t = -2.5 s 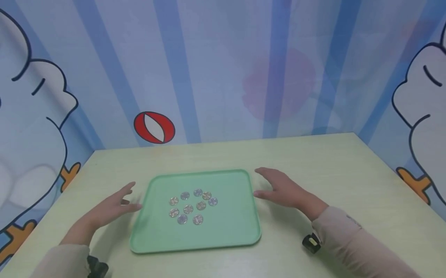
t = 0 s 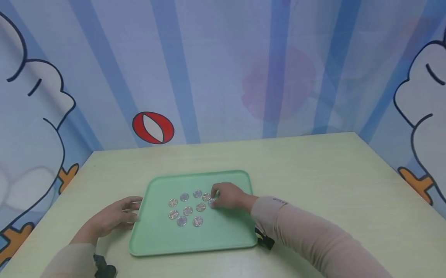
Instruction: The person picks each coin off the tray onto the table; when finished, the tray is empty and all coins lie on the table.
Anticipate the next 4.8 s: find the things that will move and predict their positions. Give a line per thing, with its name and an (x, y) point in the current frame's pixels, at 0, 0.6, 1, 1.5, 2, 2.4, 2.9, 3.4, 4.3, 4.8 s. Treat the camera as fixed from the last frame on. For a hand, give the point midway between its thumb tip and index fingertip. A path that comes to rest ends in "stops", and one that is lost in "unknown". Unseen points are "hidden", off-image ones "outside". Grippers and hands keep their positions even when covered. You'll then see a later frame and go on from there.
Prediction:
silver coin: (212, 205) (213, 203) (215, 203) (217, 201) (225, 191) (233, 187) (248, 182) (260, 178) (269, 179) (269, 179)
right hand: (212, 196) (214, 197) (216, 195) (217, 194) (225, 185) (233, 182) (246, 177) (258, 173) (266, 173) (266, 174)

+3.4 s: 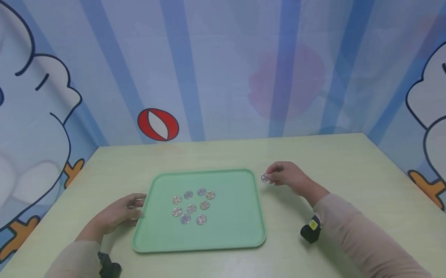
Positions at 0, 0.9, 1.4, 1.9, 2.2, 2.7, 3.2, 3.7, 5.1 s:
silver coin: (266, 178) (274, 179) stops
right hand: (263, 173) (271, 173) (271, 174) (272, 174) (272, 173) (265, 172) (255, 173) (241, 175) (214, 186)

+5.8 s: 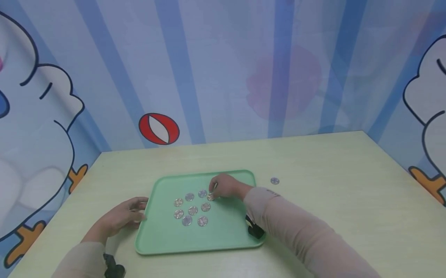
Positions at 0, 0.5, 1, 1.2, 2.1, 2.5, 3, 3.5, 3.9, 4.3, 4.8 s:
pale gold coin: (210, 197) (211, 198) (212, 198) (213, 196) (214, 192) (222, 187) (234, 182) (252, 176) (265, 172) (278, 171) (288, 173)
right hand: (211, 191) (213, 192) (213, 190) (214, 189) (215, 186) (223, 181) (235, 176) (250, 171) (264, 168) (275, 166) (283, 167)

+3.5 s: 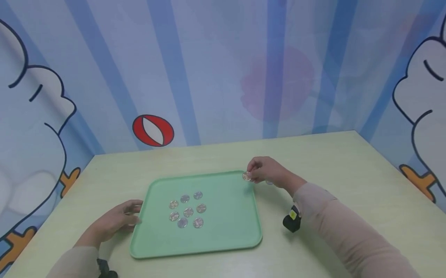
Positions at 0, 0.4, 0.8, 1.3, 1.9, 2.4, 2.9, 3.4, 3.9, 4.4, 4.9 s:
pale gold coin: (247, 176) (260, 173) (273, 171) (283, 173) (286, 176) stops
right hand: (246, 171) (259, 168) (270, 166) (278, 167) (282, 171) (282, 174) (282, 174) (284, 172) (282, 171) (274, 171) (260, 175)

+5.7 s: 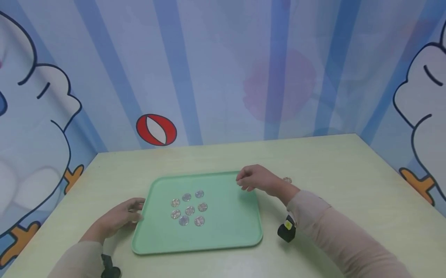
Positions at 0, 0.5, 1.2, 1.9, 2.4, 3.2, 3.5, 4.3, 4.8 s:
pale gold coin: (203, 207) (203, 207) (203, 207) (203, 207) (202, 208) (204, 209) (205, 208) (211, 199) (223, 190)
right hand: (236, 178) (223, 181) (209, 192) (205, 200) (204, 201) (206, 201) (207, 201) (212, 193) (223, 185)

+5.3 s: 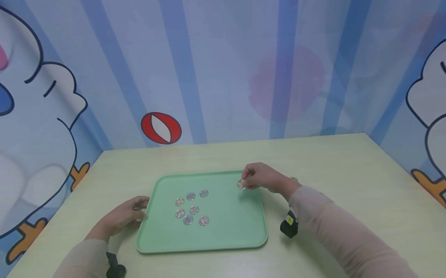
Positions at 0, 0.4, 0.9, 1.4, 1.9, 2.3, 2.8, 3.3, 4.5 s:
pale gold coin: (242, 184) (253, 183) (268, 182) (290, 179) (302, 177) (308, 178) (310, 179) (310, 180) hidden
right hand: (241, 179) (251, 178) (266, 177) (285, 173) (296, 171) (301, 173) (303, 175) (304, 175) (288, 172)

